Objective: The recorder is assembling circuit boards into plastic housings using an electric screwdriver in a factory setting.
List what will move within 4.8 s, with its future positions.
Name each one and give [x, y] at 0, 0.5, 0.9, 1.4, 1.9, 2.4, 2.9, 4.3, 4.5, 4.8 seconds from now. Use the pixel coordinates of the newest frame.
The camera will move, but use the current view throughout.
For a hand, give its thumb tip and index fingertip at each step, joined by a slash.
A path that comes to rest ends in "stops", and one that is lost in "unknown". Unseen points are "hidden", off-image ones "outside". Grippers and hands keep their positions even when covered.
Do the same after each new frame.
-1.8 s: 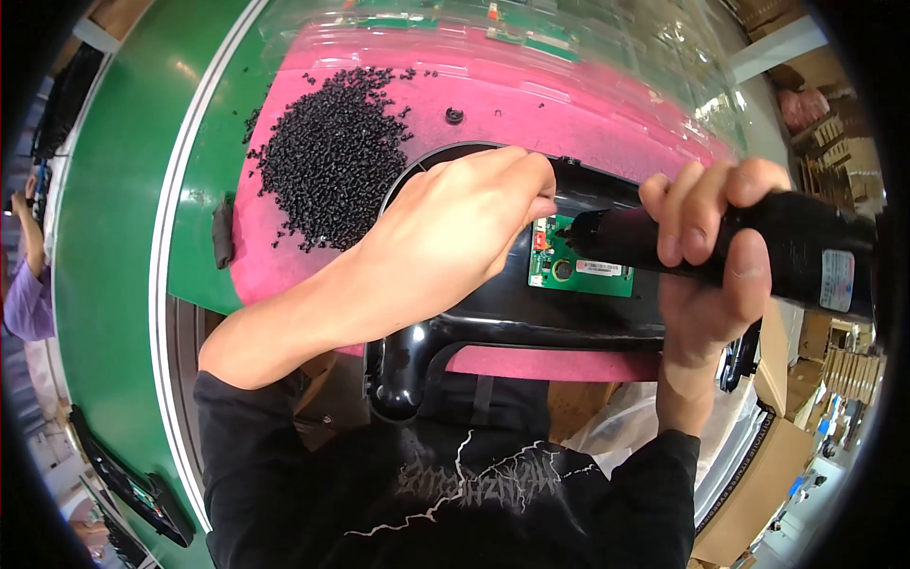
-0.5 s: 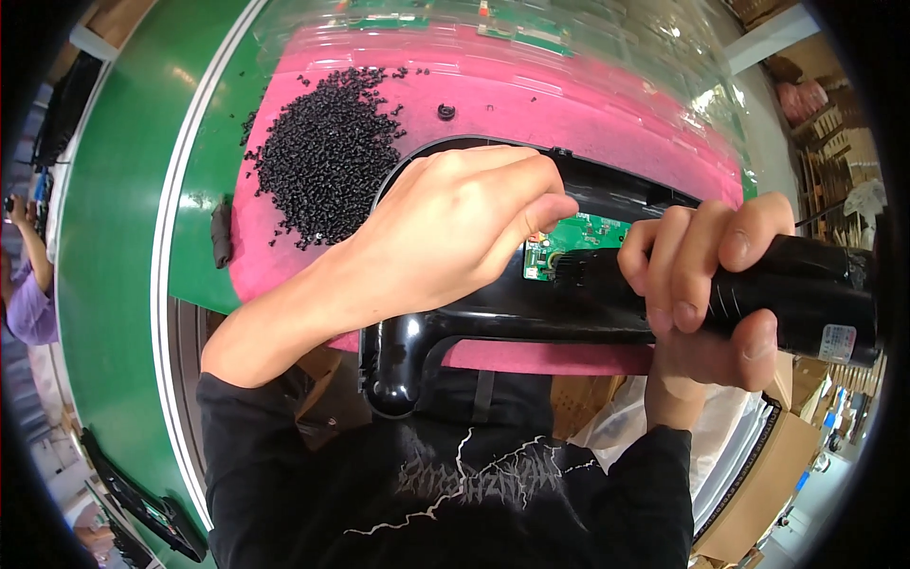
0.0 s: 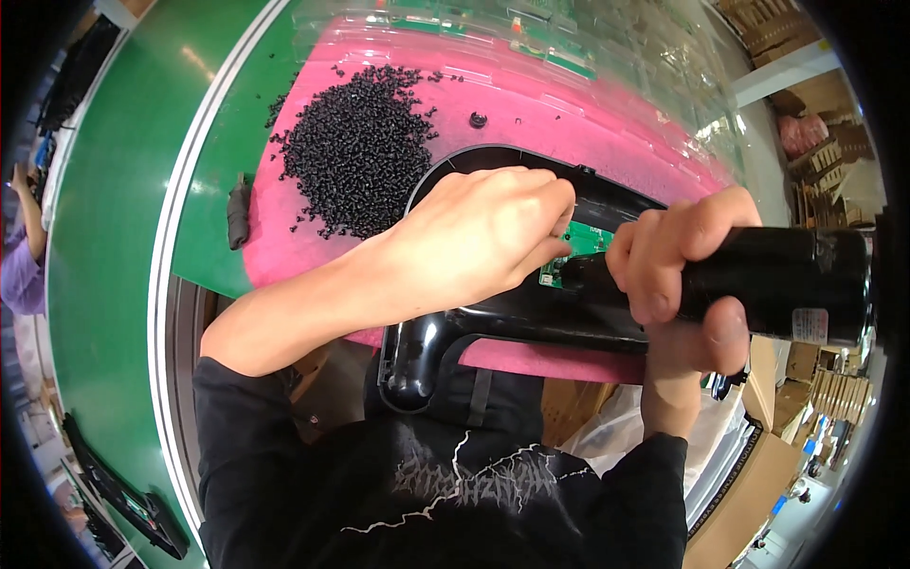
black electric screwdriver: [718, 282] [734, 315] [730, 345] [760, 332] [752, 295] [762, 269] [755, 314] [704, 186] stops
black plastic housing: [562, 303] [562, 303] [562, 303] [562, 303] [569, 286] [574, 287] [575, 282] hidden hidden hidden
left hand: [556, 236]/[547, 220] [564, 271]/[570, 248] [569, 295]/[571, 271] [561, 236]/[558, 170] [521, 156]/[541, 121] [530, 198]/[557, 161] [526, 200]/[554, 162] [128, 195]/[118, 155] unknown
right hand: [729, 318]/[702, 228] [824, 393]/[827, 305] [809, 419]/[820, 347] [803, 350]/[796, 281] [776, 303]/[758, 252] [778, 325]/[748, 252] [793, 298]/[765, 271] [706, 442]/[724, 451] [694, 451]/[712, 456] [665, 442]/[674, 443]

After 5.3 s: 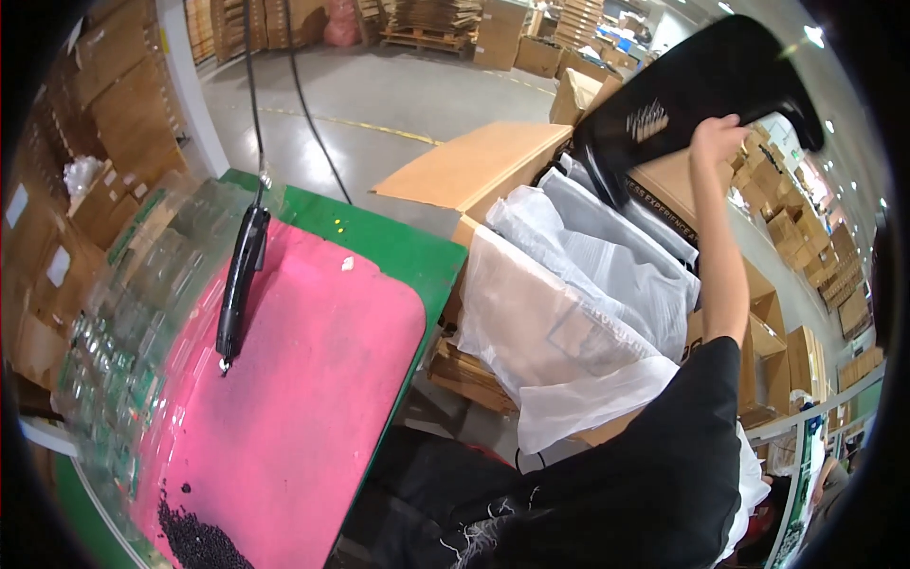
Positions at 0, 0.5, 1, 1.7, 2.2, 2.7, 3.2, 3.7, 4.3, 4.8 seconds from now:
black plastic housing: [682, 100] [393, 329] [292, 443] [315, 424] [330, 434] [335, 423] [323, 439] stops
green circuit board: hidden hidden [77, 347] [77, 347] [81, 326] [61, 353] [181, 465] [272, 497] [283, 478] [274, 467]
left hand: outside outside/[285, 527] [227, 490]/[205, 486] [235, 472]/[225, 479] [239, 474]/[233, 481] [241, 475]/[222, 471] [211, 500]/[187, 461] [297, 525]/[248, 489] [295, 518]/[252, 480] [288, 510]/[245, 476]
right hand: [732, 115]/[736, 122] [454, 239]/[445, 246] [265, 359]/[256, 348] [110, 335]/[112, 315] [96, 337]/[92, 322] [86, 340]/[62, 329] [229, 436]/[197, 455] [295, 449]/[268, 423] [337, 454]/[281, 423] [320, 438]/[269, 418]

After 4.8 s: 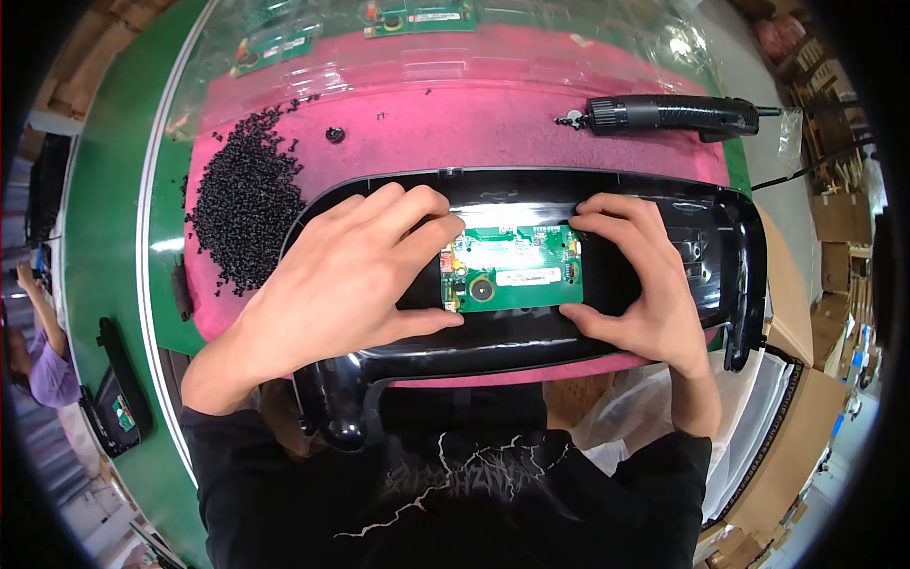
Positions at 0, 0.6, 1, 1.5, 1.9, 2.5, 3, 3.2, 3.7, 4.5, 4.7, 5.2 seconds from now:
black electric screwdriver: [668, 114] [668, 114] [668, 114] [672, 112] [656, 50] [534, 332] [511, 258] [516, 233] [629, 110] [539, 71] [428, 197] [335, 214]
green circuit board: [512, 267] [499, 267] [484, 259] [472, 245] stops
left hand: [436, 312]/[457, 226] [426, 314]/[449, 226] [415, 304]/[431, 217] [303, 132]/[299, 119] [295, 123]/[286, 114] [403, 252]/[403, 224] [406, 234]/[403, 203] [397, 235]/[400, 210] [399, 276]/[387, 244] [401, 258]/[404, 242] [399, 249]/[404, 226] [383, 241]/[390, 214]
right hand: [580, 304]/[583, 226] [574, 306]/[573, 226] [576, 314]/[572, 210] [722, 97]/[731, 77] [695, 11]/outside unknown

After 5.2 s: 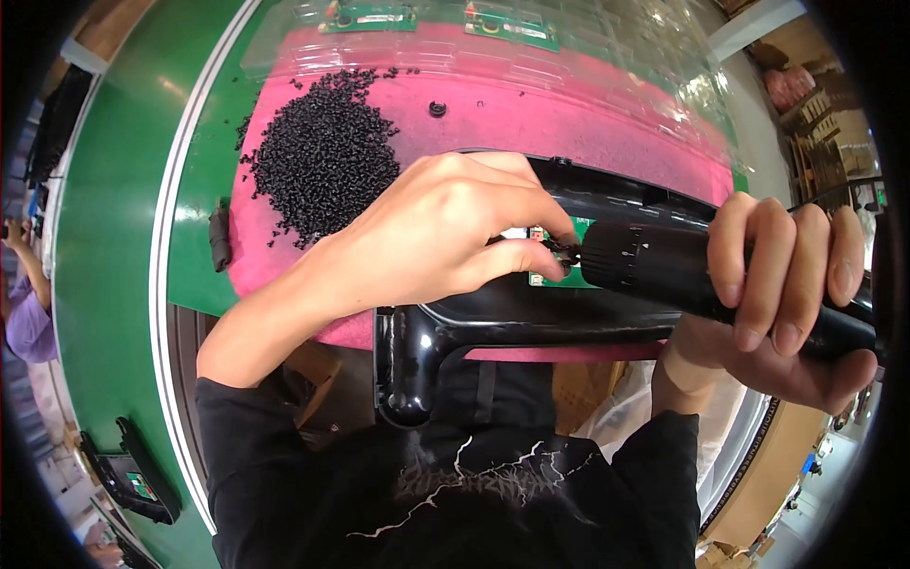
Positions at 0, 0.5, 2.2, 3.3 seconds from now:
black electric screwdriver: [718, 277] [722, 238] [718, 295] [724, 291]
left hand: [530, 248]/[548, 226] [544, 196]/[536, 189] [538, 259]/[545, 240] [542, 247]/[536, 226]
right hand: [845, 401]/[840, 283] [826, 263]/[750, 182] [813, 395]/[785, 279] [769, 381]/[726, 256]

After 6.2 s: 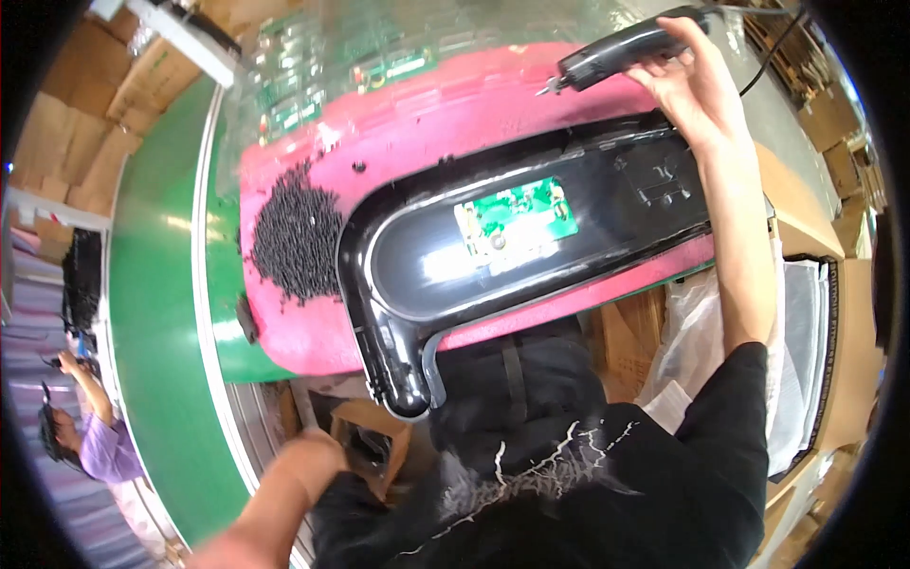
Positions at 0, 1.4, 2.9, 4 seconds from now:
black electric screwdriver: [628, 50] [599, 74] stops
black plastic housing: [526, 235] [79, 135] [144, 430] [144, 430]
left hand: outside/[171, 563] [147, 467]/[148, 442] [339, 213]/[367, 207] [406, 192]/[391, 186]
right hand: [658, 18]/[645, 21] [751, 305]/[750, 308] unknown

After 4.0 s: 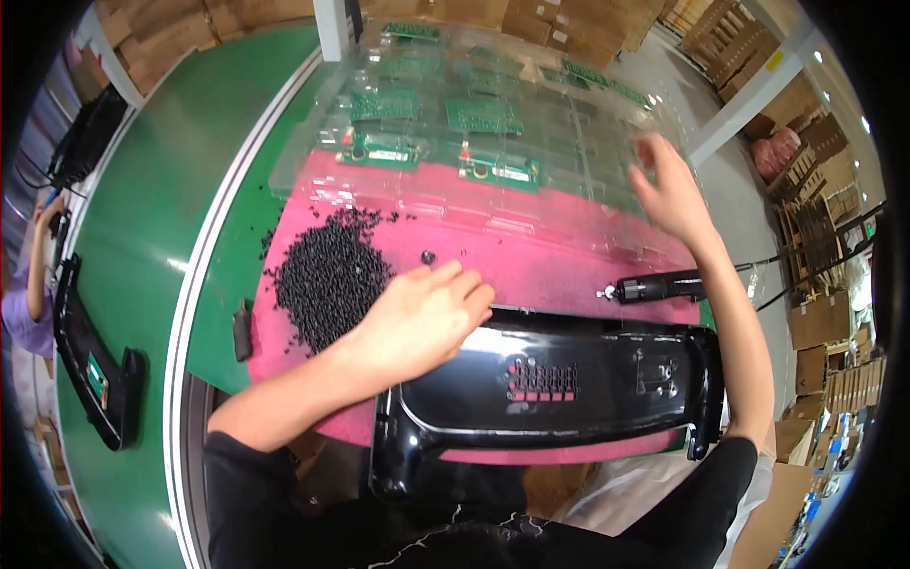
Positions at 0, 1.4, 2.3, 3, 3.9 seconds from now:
black electric screwdriver: [668, 286] [668, 286] [668, 286] [668, 286] [690, 252]
black plastic housing: [547, 384] [527, 382] stops
green circuit board: [626, 94] [575, 334] [537, 374] [523, 366] [536, 351]
left hand: [479, 318]/[470, 307] [485, 343]/[528, 303] [472, 397]/[502, 349] [463, 386]/[490, 334] [392, 252]/[390, 245]
right hand: [637, 169]/[639, 147] [646, 312]/[642, 283] [572, 403]/[590, 351] [565, 398]/[578, 343] [721, 245]/[743, 228]

